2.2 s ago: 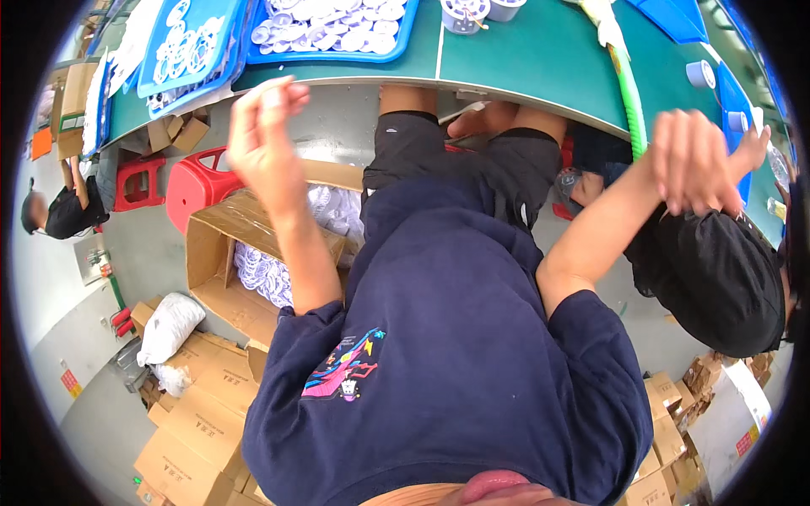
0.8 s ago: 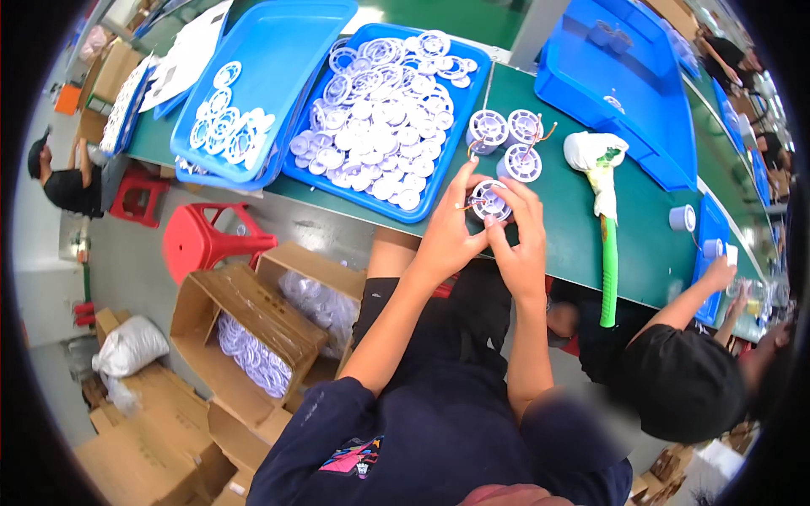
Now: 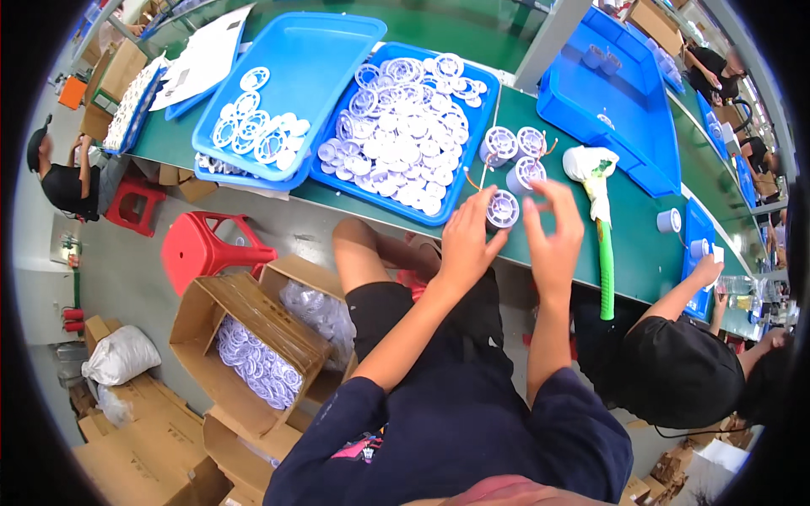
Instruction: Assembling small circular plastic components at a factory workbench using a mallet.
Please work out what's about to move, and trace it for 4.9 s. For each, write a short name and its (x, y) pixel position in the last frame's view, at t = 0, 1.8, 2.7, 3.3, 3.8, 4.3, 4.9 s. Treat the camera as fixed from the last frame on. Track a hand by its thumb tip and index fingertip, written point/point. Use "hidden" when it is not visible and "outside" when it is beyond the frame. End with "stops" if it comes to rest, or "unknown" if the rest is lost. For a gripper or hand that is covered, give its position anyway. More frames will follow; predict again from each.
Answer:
small white plastic disc: hidden (547, 219) (521, 209) (507, 207) stops
left hand: (503, 228)/(490, 187) (512, 230)/(512, 188) (513, 229)/(509, 188) (508, 222)/(498, 186) stops
right hand: (521, 201)/(528, 178) (545, 226)/(550, 215) (520, 220)/(523, 202) (507, 207)/(508, 198) (452, 56)/(455, 43) (448, 61)/(447, 54) (425, 104)/(392, 85)

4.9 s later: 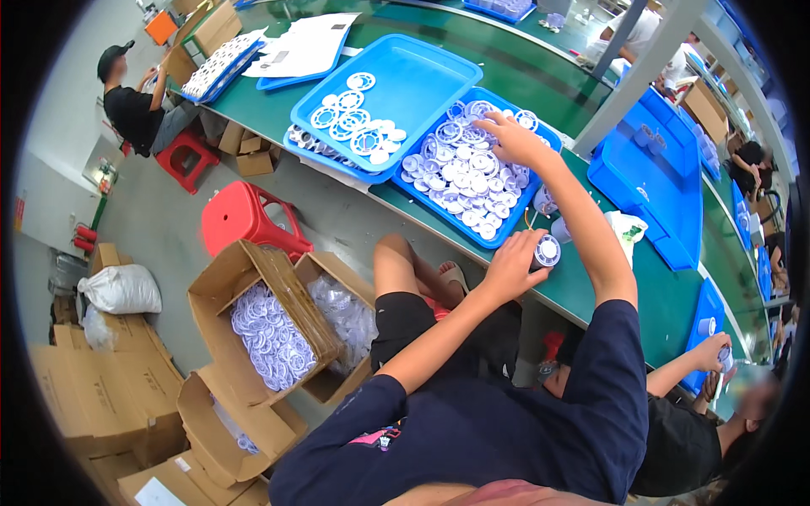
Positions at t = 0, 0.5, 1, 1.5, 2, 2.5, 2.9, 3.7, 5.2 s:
bunch of white slotted plastic rings: (507, 123) (497, 125) (497, 116) (569, 147) (591, 248) (591, 232) (579, 244) stops
right hand: (496, 149)/(472, 124) (495, 143)/(488, 122) (502, 130)/(497, 113) (564, 158)/(564, 151) (581, 253)/(582, 245) (586, 249)/(601, 227) (583, 270)/(599, 261) (603, 286)/(601, 282) (577, 267)/(605, 249)

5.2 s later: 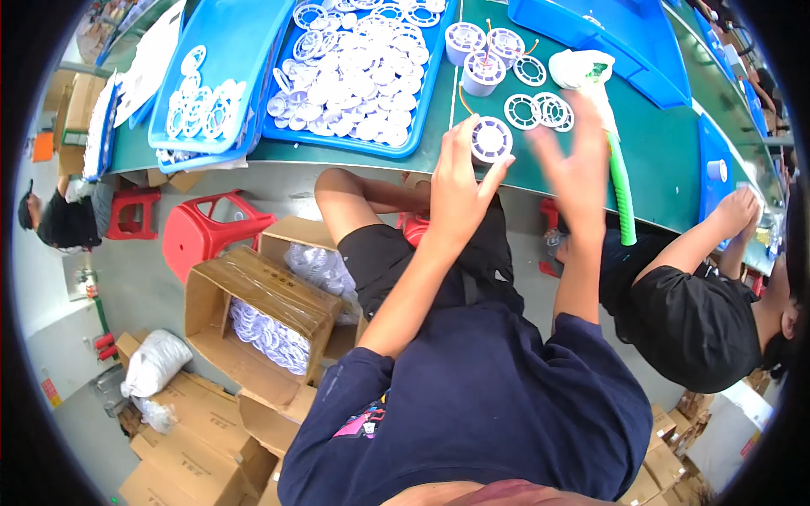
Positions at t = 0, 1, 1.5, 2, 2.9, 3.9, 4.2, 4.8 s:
green-handled mallet with white wrapped head: (610, 130) (598, 179) (578, 180) (562, 176) (577, 165) (570, 168) (571, 146) (566, 139)
white cylindrical motor housing with wire: (490, 140) (499, 140) (499, 140) (500, 140) (502, 142) (606, 151) stops
white cylindrical motor housing with wire: (482, 72) (482, 72) (482, 72) (482, 72) (482, 72) (482, 72) (482, 72) (482, 131)
small white plastic disc: (491, 138) (500, 139) (500, 138) (501, 139) (504, 141) (614, 150) stops
left hand: (510, 161)/(476, 115) (515, 169)/(481, 109) (513, 158)/(480, 107) (512, 161)/(486, 108) (514, 167)/(486, 109) (521, 167)/(517, 138) (508, 106)/(460, 64) (502, 150)/(473, 98)
right hand: (541, 136)/(571, 104) (593, 178)/(576, 179) (588, 174)/(565, 186) (579, 172)/(552, 183) (604, 148)/(564, 175) (566, 172)/(578, 157) (563, 153)/(584, 133) (498, 92)/(503, 82)

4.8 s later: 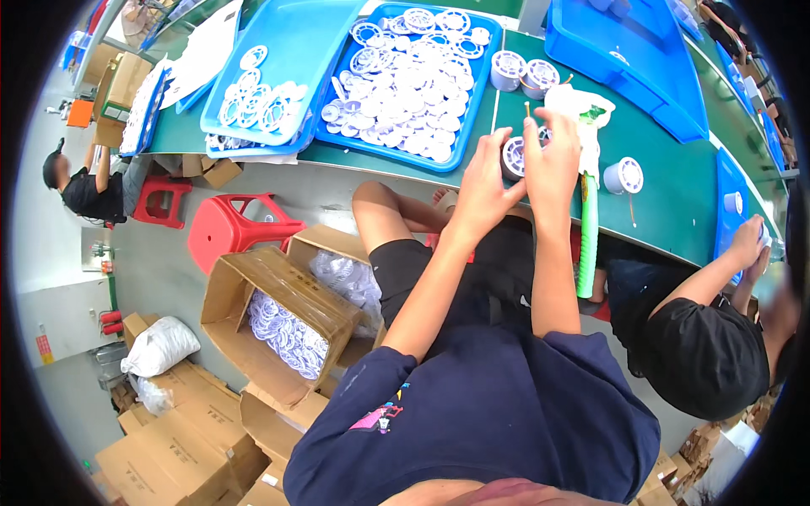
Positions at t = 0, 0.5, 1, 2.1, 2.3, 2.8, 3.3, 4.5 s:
white cylindrical motor housing with wire: (515, 157) (535, 172) (535, 171) (539, 175) (544, 173) (539, 176) (520, 172) (516, 168)
small white plastic disc: hidden hidden (447, 114) (558, 175) (556, 175) (548, 176) (521, 171) (517, 165)
left hand: (531, 178)/(507, 128) (546, 191)/(529, 145) (549, 193)/(524, 148) (541, 195)/(539, 150) (543, 195)/(542, 151) (539, 196)/(535, 151) (529, 194)/(510, 141) (525, 185)/(492, 140)
right hand: (530, 124)/(534, 115) (451, 140)/(448, 120) (450, 127)/(454, 113) (550, 192)/(558, 172) (551, 187)/(559, 171) (548, 182)/(552, 170) (545, 160)/(549, 158) (511, 188)/(532, 162)

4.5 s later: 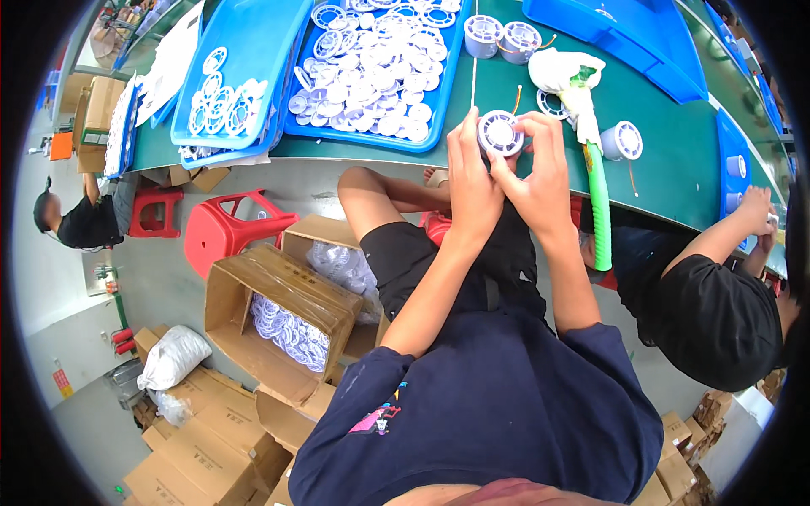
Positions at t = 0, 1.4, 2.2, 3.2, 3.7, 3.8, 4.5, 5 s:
green-handled mallet with white wrapped head: (590, 139) (588, 113) (602, 153) (596, 159) (596, 155) (616, 151) (586, 130) (624, 215)
white cylindrical motor housing with wire: (500, 135) (511, 127) (511, 123) (516, 120) (525, 120) (529, 120) (536, 124) (615, 149)
small white plastic disc: (501, 133) (512, 124) (512, 119) (519, 115) (531, 117) (533, 117) (543, 121) (627, 148)
left hand: (512, 153)/(471, 108) (527, 145)/(492, 106) (526, 148)/(489, 100) (532, 146)/(487, 94) (538, 147)/(499, 95) (537, 148)/(501, 96) (537, 148)/(513, 103) (606, 174)/(602, 134)
right hand: (497, 158)/(517, 128) (565, 92)/(595, 71) (573, 139)/(573, 133) (575, 142)/(573, 140) (576, 133)/(572, 136) (593, 131)/(584, 133) (557, 121)/(554, 116) (615, 209)/(608, 196)

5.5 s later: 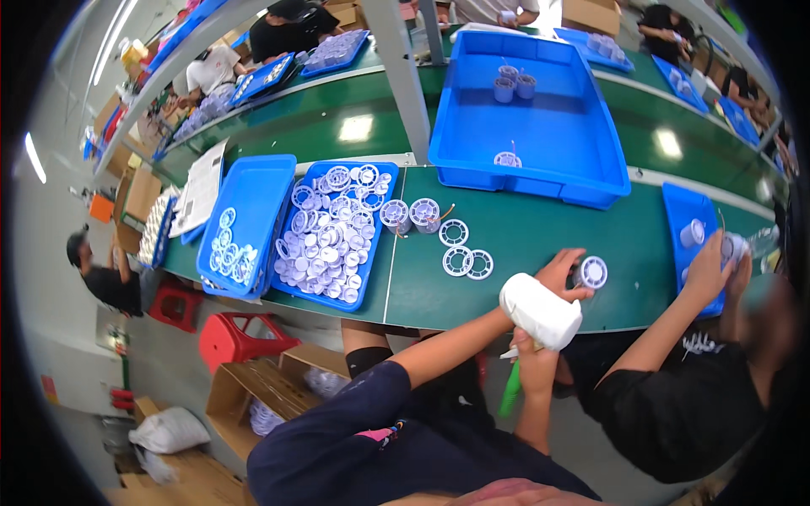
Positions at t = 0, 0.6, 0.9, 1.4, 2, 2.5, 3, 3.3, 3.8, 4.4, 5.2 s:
green-handled mallet with white wrapped head: (532, 335) (525, 271) (512, 278) stops
white cylindrical motor housing with wire: (425, 214) (425, 214) (425, 214) (425, 259) (425, 277) (419, 282) (420, 282) (419, 291) (419, 289) (416, 287) hidden
small white plastic disc: hidden hidden hidden hidden hidden hidden (415, 280) (423, 301) (430, 292) (426, 286) hidden
left hand: (585, 294)/(581, 252) (418, 288)/(416, 275) (428, 280)/(426, 264) (433, 285)/(413, 248) (448, 291)/(425, 258) (434, 293)/(421, 258) (436, 301)/(419, 264) (434, 305)/(423, 270) (433, 306)/(420, 269) (432, 302)/(419, 267) (432, 296)/(419, 269)
right hand: (513, 330)/(526, 307) (523, 270)/(546, 241) (478, 250)/(492, 213) (442, 271)/(440, 235) (456, 272)/(458, 266) (364, 305)/(367, 290) (412, 285)/(410, 271) (428, 301)/(425, 289) (427, 304)/(432, 287) (425, 298)/(428, 287) (340, 183)/(349, 171)

